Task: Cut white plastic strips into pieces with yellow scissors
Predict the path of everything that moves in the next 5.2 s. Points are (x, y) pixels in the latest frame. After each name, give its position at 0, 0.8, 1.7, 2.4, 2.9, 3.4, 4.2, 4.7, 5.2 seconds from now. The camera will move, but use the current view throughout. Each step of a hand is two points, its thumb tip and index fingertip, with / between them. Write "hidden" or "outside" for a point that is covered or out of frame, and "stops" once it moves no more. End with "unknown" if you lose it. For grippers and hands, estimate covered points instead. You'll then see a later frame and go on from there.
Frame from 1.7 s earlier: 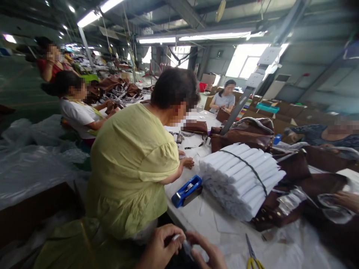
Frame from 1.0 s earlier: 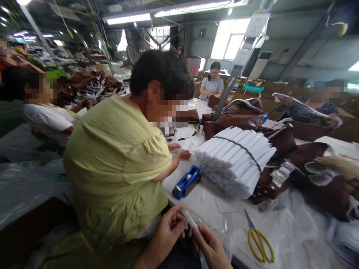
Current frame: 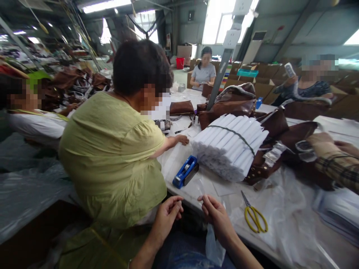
white plastic strips: (214, 245) (226, 243) (228, 217) (235, 199) (254, 209) (284, 234) hidden outside outside
left hand: (181, 201)/(182, 200) (166, 201)/(165, 200) (227, 215)/(208, 185) (246, 198)/(240, 196) (277, 213)/(263, 196) (331, 145)/outside unknown
right hand: (204, 194)/(198, 201) (225, 206)/(219, 210) (230, 200)/(219, 193) (238, 205)/(226, 193) (253, 219)/(239, 217) unknown

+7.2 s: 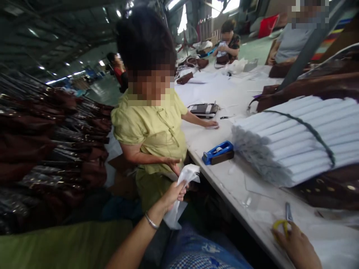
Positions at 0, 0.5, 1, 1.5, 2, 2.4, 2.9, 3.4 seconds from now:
yellow scissors: hidden hidden (287, 226) (212, 216) (196, 196) (193, 194) (193, 196) (189, 195)
left hand: (188, 180)/(187, 187) (188, 178)/(187, 186) (185, 180)/(187, 189) (182, 183)/(186, 193) (181, 184)/(185, 194) (178, 185)/(183, 194) (177, 186)/(180, 197) (176, 189)/(179, 201)

